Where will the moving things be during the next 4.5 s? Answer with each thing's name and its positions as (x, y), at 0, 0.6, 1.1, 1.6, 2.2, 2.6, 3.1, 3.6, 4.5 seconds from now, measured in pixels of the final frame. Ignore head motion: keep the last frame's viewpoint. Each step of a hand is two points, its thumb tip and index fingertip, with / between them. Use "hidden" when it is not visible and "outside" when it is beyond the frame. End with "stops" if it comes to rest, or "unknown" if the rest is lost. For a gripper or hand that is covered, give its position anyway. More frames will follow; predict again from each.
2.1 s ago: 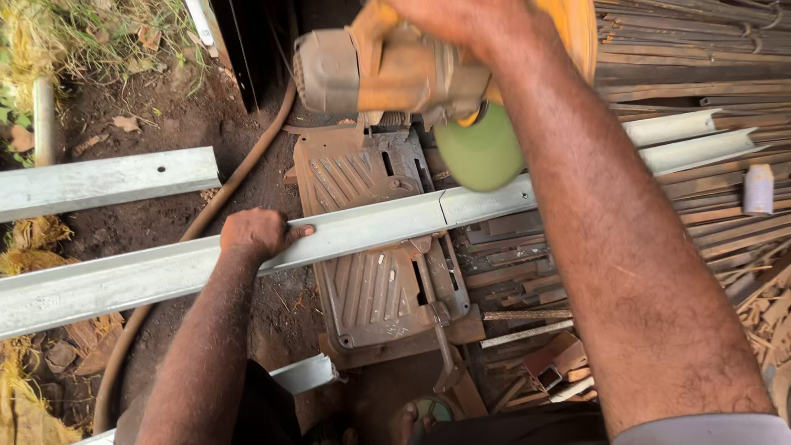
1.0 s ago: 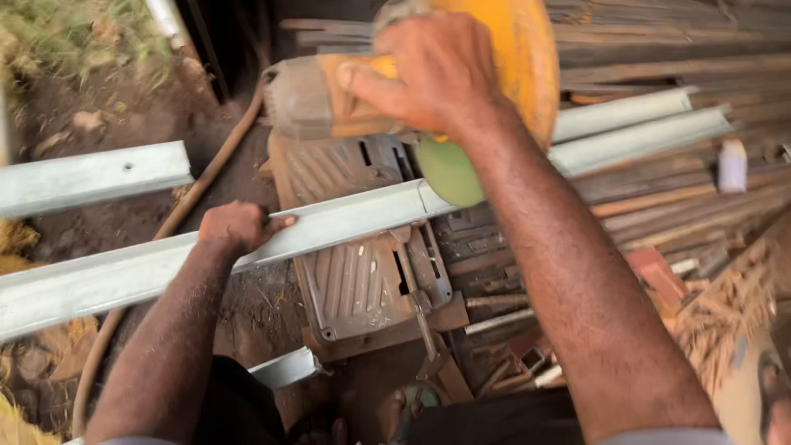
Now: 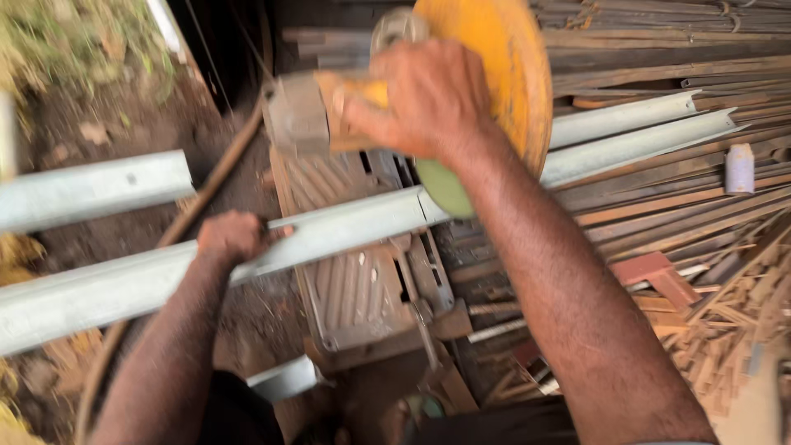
orange chop saw with green disc: (423, 109) (424, 110) (425, 110) (426, 114) (437, 113) (436, 121) (414, 126) (407, 127) (406, 126)
left hand: (295, 233)/(263, 242) (294, 232)/(261, 243) (292, 232)/(260, 245) (292, 232)/(261, 243) (298, 239)/(260, 223) (300, 282)/(274, 216) stops
right hand: (348, 98)/(387, 76) (346, 98)/(392, 86) (347, 111)/(383, 82) (347, 120)/(376, 89) (350, 120)/(389, 101) (347, 133)/(394, 113) (346, 135)/(388, 114) (348, 140)/(371, 106) (355, 143)/(379, 111)

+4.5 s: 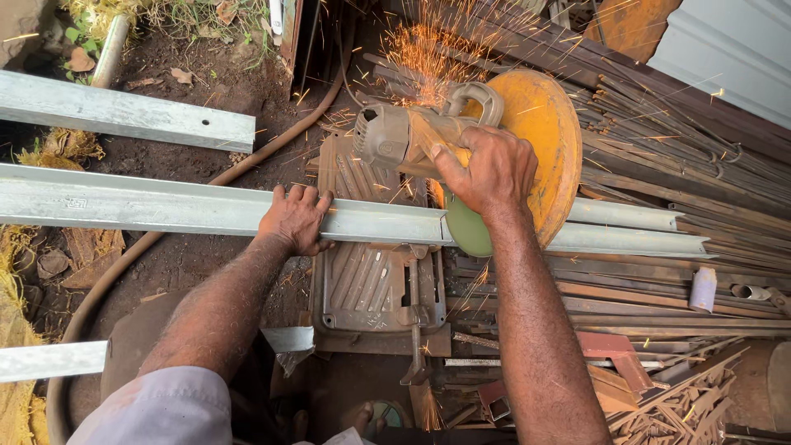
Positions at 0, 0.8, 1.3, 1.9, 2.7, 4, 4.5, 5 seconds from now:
orange chop saw with green disc: (475, 153) (474, 156) (474, 156) (472, 158) (472, 160) (487, 84) (476, 96) (476, 96)
left hand: (328, 247)/(326, 193) (329, 250)/(325, 197) (329, 251)/(327, 197) (331, 250)/(327, 198) (326, 252)/(326, 199) (289, 238)/(274, 214) (283, 238)/(268, 214) (288, 228)/(267, 205)
right hand: (438, 152)/(458, 137) (439, 157)/(458, 141) (440, 159)/(460, 146) (440, 161)/(462, 153) (439, 165)/(462, 155) (405, 98)/(428, 40) (311, 248)/(312, 204) (311, 238)/(314, 199)

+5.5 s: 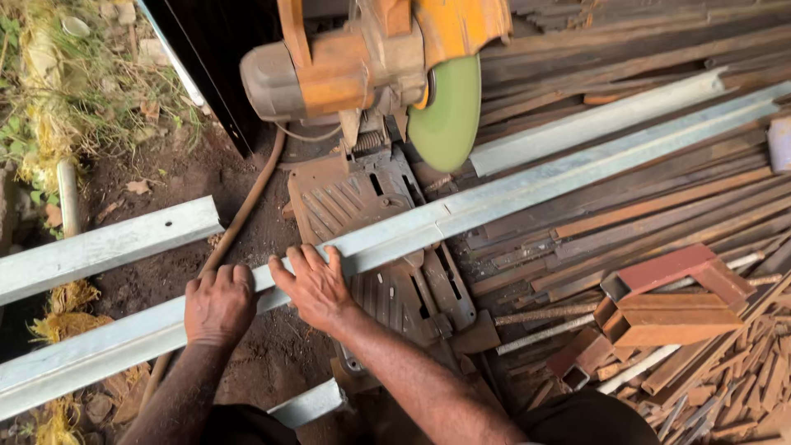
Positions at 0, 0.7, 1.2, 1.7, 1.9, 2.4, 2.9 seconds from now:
left hand: (265, 288)/(236, 281) (197, 279)/(142, 299) (232, 283)/(227, 278) (229, 284)/(227, 280) stops
right hand: (298, 298)/(273, 258) (296, 297)/(284, 264) (309, 264)/(284, 245) (269, 95)/(256, 28) (288, 297)/(260, 243) (301, 286)/(279, 250) (312, 294)/(291, 246)

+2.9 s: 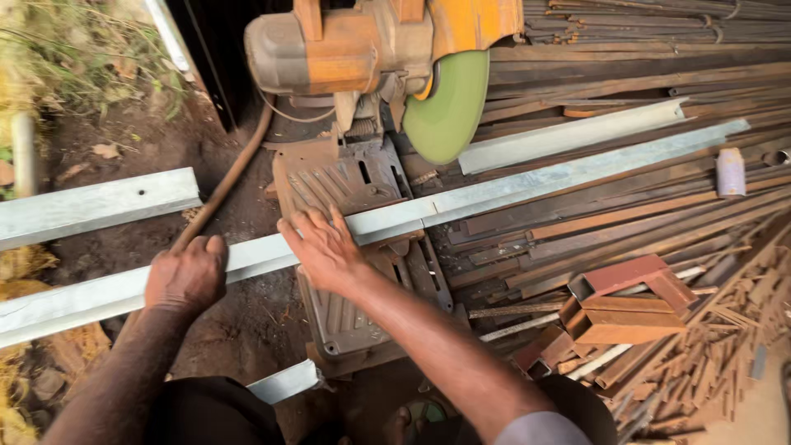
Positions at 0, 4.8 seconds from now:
orange chop saw with green disc: (395, 52) (405, 99)
left hand: (214, 259)/(210, 256) (94, 290)/(127, 295)
right hand: (303, 271)/(285, 222) (327, 83)/(357, 59)

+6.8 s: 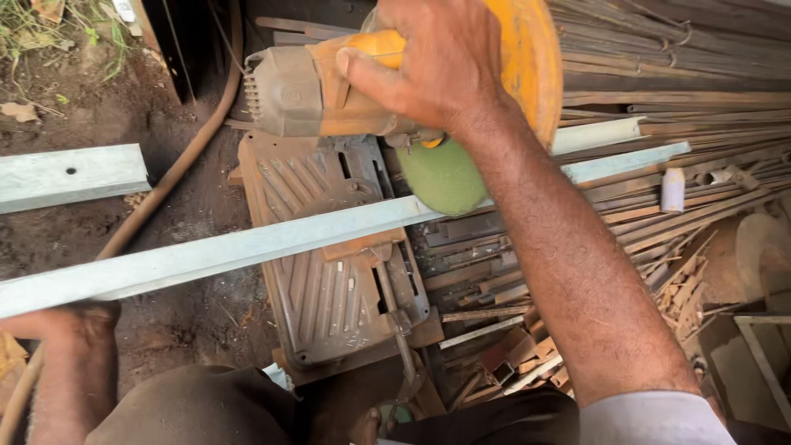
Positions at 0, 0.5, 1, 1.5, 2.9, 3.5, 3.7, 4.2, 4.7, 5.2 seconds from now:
orange chop saw with green disc: (418, 87) (423, 96) (428, 103) (425, 104) (419, 105) stops
left hand: outside/(38, 264) (3, 270)/(62, 260) (196, 254)/(174, 234) (177, 245)/(171, 244) (183, 239)/(177, 238) stops
right hand: (352, 64)/(390, 43) (353, 72)/(386, 49) (345, 56)/(386, 50) (347, 59)/(383, 34) (344, 69)/(386, 57) (342, 70)/(386, 62) (341, 71)/(388, 63) (339, 75)/(386, 66) (339, 77)/(380, 62) (343, 78)/(381, 59)

